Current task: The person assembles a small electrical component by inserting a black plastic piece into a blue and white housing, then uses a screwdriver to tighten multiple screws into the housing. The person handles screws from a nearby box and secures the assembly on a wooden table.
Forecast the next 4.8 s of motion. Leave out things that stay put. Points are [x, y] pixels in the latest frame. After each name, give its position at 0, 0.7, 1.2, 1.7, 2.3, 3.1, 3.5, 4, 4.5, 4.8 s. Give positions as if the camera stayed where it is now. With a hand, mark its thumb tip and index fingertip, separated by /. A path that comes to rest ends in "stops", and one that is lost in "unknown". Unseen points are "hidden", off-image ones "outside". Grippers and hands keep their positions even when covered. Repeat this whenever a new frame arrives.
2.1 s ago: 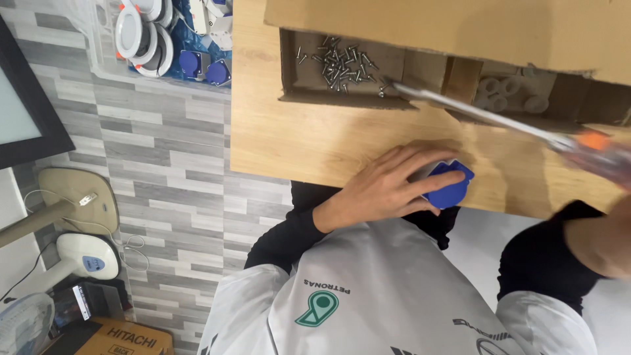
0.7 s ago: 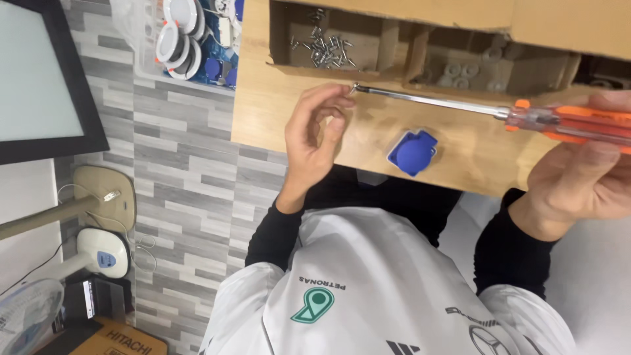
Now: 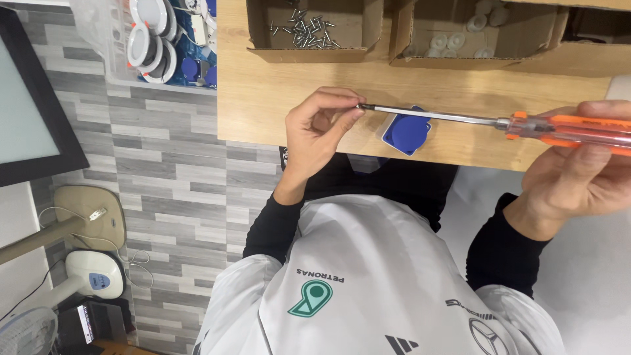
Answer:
orange-handled screwdriver: [513, 125] [522, 145] [552, 173] [559, 177] [528, 173] [518, 185] [517, 179] [519, 194] [510, 184] [514, 183]
small silver screw: [358, 106] [366, 119] [400, 159] [428, 148] [438, 143] [430, 149] [432, 149] [434, 148] [428, 152] [434, 146]
left hand: [361, 114]/[355, 104] [373, 125]/[368, 115] [406, 173]/[408, 137] [410, 155]/[421, 130] [414, 162]/[427, 122] [415, 161]/[426, 111] stops
right hand: [604, 142]/[586, 121] [612, 170]/[601, 137] outside/[597, 172] outside/[589, 171] [571, 198]/[562, 145] [551, 193]/[526, 158] [511, 205]/[515, 187] [538, 196]/[513, 194] [520, 195]/[497, 179] [517, 227]/[556, 138]

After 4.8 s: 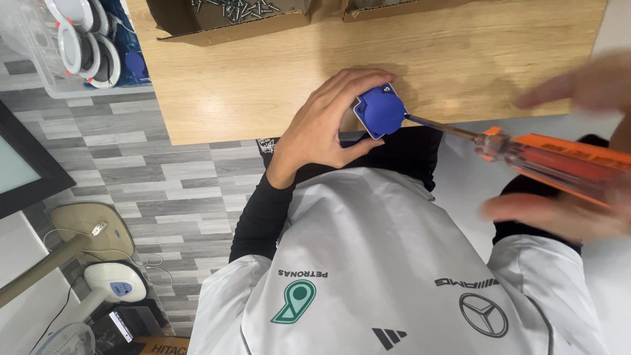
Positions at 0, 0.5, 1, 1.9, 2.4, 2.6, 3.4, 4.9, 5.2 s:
orange-handled screwdriver: [498, 146] [497, 150] [495, 148] [494, 144] [489, 139] [488, 145] [490, 138] [563, 110] [565, 71]
blue and white socket housing: [380, 111] [382, 110] [381, 112] [382, 112] [384, 114] [383, 114] [383, 115] [380, 105] [372, 92]
small silver screw: [405, 115] [408, 115] [407, 117] [409, 117] [409, 118] [408, 118] [407, 119] [407, 96] hidden
left hand: [389, 137]/[389, 81] [390, 138]/[391, 81] [391, 138]/[391, 82] [391, 139]/[391, 82] [391, 139]/[392, 84] [393, 140]/[392, 85] [393, 142]/[392, 85] [397, 132]/[381, 71] [391, 117]/[378, 65]
right hand: [506, 194]/[542, 86] [511, 199]/[534, 144] [505, 185]/[574, 183] [527, 196]/[510, 128] [477, 167]/[525, 126] [532, 170]/[572, 149] [487, 170]/[590, 151] [604, 141]/[626, 95] [591, 81]/[588, 64]

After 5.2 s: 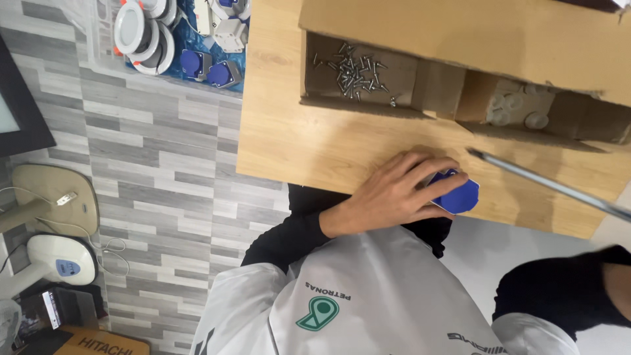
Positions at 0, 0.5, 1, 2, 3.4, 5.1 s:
orange-handled screwdriver: [582, 197] [492, 118] [564, 166] [574, 260] hidden hidden
blue and white socket housing: [455, 192] [448, 190] [443, 204] [466, 223] [454, 213] [446, 215]
small silver screw: hidden hidden [404, 86] [424, 209] hidden hidden
left hand: [457, 213]/[468, 174] [456, 220]/[464, 173] [440, 243]/[440, 183] [423, 214]/[418, 215] [447, 237]/[475, 215] [454, 246]/[463, 197]
right hand: [602, 213]/[602, 199] [534, 139]/[546, 126] outside/[611, 189] outside unknown

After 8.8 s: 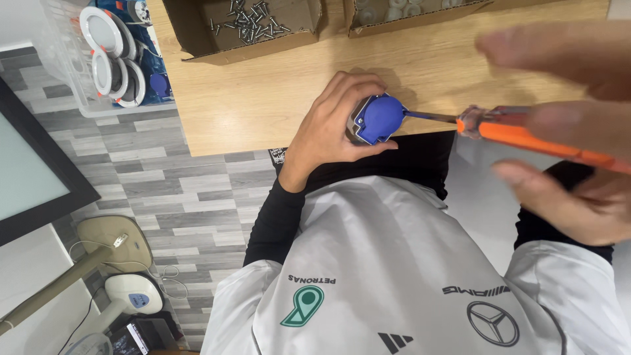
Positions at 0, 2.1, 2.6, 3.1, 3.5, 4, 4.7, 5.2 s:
orange-handled screwdriver: [476, 122] [469, 130] [509, 136] [432, 68] outside outside outside [438, 1]
blue and white socket housing: [378, 119] [379, 121] [376, 122] [369, 122] [373, 124] [374, 98] [364, 94] [364, 95]
small silver screw: [405, 112] [405, 114] [400, 110] hidden hidden hidden [377, 75] [379, 78]
left hand: [402, 148]/[383, 92] [403, 146]/[384, 95] [394, 147]/[377, 94] [393, 141]/[388, 100] [391, 135]/[391, 106] [402, 129]/[380, 71] [385, 121]/[351, 67] [376, 118]/[350, 76]
right hand: [503, 170]/[511, 102] [463, 149]/[458, 106] [514, 189]/[493, 136] unknown

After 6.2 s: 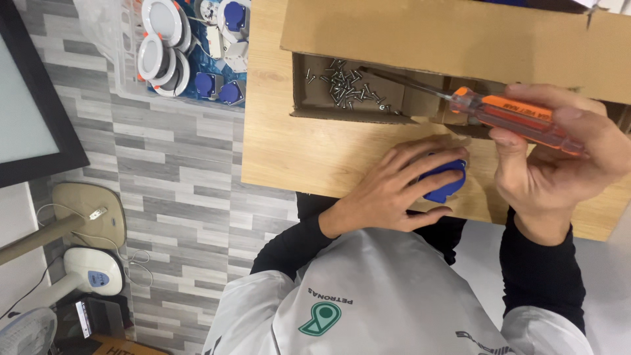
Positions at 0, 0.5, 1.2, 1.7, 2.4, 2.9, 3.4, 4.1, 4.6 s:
orange-handled screwdriver: [465, 102] [505, 104] [573, 198] [581, 219] [589, 215] [593, 245] [595, 275] [544, 211] [566, 255]
blue and white socket housing: [442, 177] [441, 180] [443, 194] [443, 194] [443, 194] [438, 190] [436, 195] stops
small silver screw: hidden hidden [397, 133] [411, 176] [427, 193] [469, 215] [502, 255] [463, 204] [495, 244]
left hand: [452, 207]/[458, 174] [455, 215]/[456, 177] [390, 177]/[381, 152] [409, 176]/[410, 168] [430, 203]/[435, 201] [447, 227]/[466, 198] [450, 220]/[467, 196] [455, 225]/[462, 186] [454, 225]/[462, 186]
right hand: [498, 128]/[565, 115] [552, 142]/[563, 108] outside outside outside outside [627, 287]/outside [615, 133]/outside [541, 255]/outside

